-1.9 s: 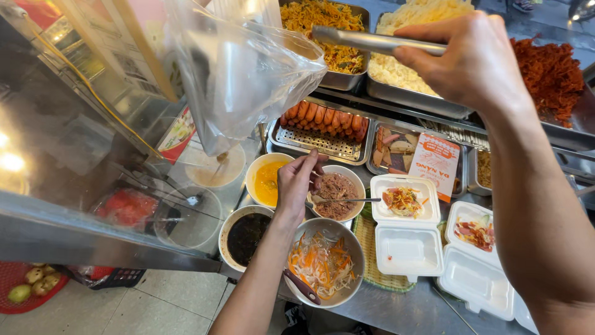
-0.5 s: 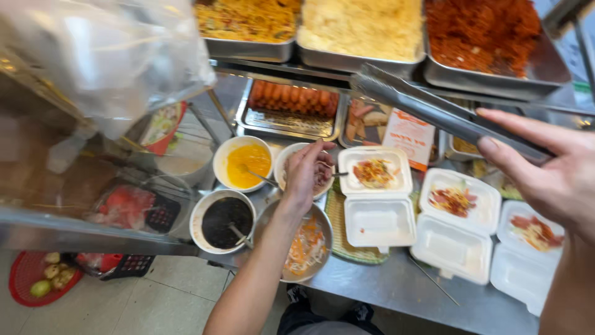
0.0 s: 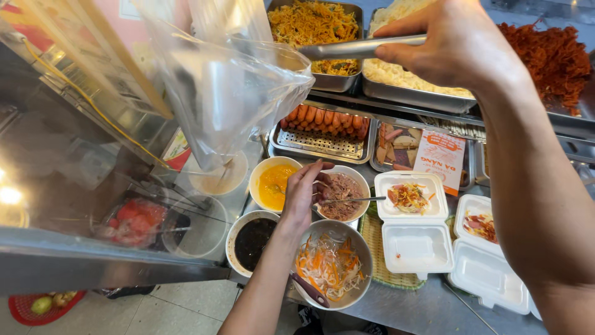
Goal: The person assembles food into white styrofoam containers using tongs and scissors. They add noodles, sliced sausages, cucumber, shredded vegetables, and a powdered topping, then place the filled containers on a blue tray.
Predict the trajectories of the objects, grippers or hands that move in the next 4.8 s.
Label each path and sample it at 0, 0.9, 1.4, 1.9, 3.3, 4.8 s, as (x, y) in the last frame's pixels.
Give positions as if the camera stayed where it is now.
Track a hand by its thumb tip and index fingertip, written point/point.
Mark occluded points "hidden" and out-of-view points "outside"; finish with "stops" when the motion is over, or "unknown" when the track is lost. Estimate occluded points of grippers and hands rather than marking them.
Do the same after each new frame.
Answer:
metal tongs: (363, 47) (547, 101) outside outside outside outside
clump of yellow shredded noodles: hidden (415, 55) (555, 258) (546, 258) (562, 254) (562, 254)
left hand: (318, 164)/(331, 168) (383, 176)/(392, 183) (489, 249)/(491, 258) (500, 260)/(500, 267) (536, 283)/(522, 281) (375, 210)/(369, 211)
right hand: (381, 55)/(383, 32) (577, 130)/(573, 109) outside outside outside (456, 165)/(455, 160)

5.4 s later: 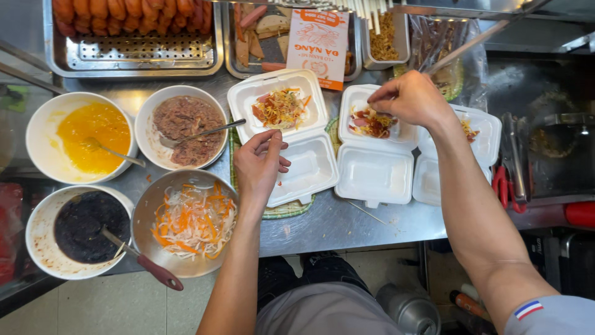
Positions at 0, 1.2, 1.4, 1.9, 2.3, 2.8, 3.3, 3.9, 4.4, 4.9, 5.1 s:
clear plastic jar of orange topping: hidden hidden hidden hidden hidden hidden hidden (427, 263) (360, 271) (304, 260) (294, 260)
round pink jar lid: hidden hidden hidden hidden hidden hidden hidden (465, 236) (364, 211) (280, 193) (268, 197)
small white plastic spoon: hidden hidden hidden hidden hidden hidden hidden hidden (341, 261) (326, 232) (320, 219)
left hand: (280, 135)/(279, 132) (319, 144)/(322, 138) (336, 153)/(340, 149) (370, 172)/(371, 166) (304, 118)/(297, 90) unknown
right hand: (373, 107)/(369, 100) (389, 97)/(388, 90) (411, 120)/(410, 114) (471, 136)/(472, 128) (430, 106)/(426, 86) unknown

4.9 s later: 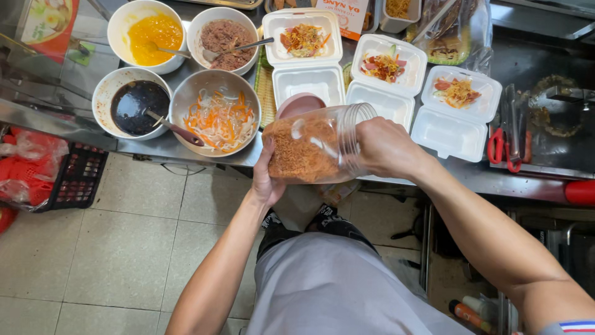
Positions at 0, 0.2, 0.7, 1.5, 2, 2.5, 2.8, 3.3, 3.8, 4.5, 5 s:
clear plastic jar of orange topping: (316, 145) (308, 142) (286, 114) (261, 108) (288, 93) (351, 79) (345, 74) (344, 75) (408, 77) (423, 73) (417, 72)
round pink jar lid: (301, 106) (291, 108) hidden hidden hidden (313, 59) (307, 56) (304, 55) (373, 51) hidden hidden
small white plastic spoon: (337, 147) (332, 134) (319, 98) (305, 40) (338, 35) (387, 72) (409, 49) (408, 64) (442, 72) (489, 83) (505, 66)
left hand: (267, 142)/(290, 133) (259, 140)/(287, 132) (235, 132)/(274, 116) (215, 143)/(241, 124) (238, 119)/(262, 111) (292, 85)/(319, 88) (290, 80)/(313, 85) (288, 77)/(306, 83) (353, 67)/(368, 83) (372, 62)/(381, 74) (365, 64)/(376, 77)
right hand: (338, 165)/(337, 148) (345, 141)/(344, 132) (345, 83)/(345, 88) (321, 38)/(321, 35) (375, 34)/(369, 37) (410, 62)/(404, 65) (442, 41)/(435, 46) (420, 73)/(423, 67) (452, 98)/(448, 98) (509, 91)/(502, 94) (515, 88)/(512, 83)

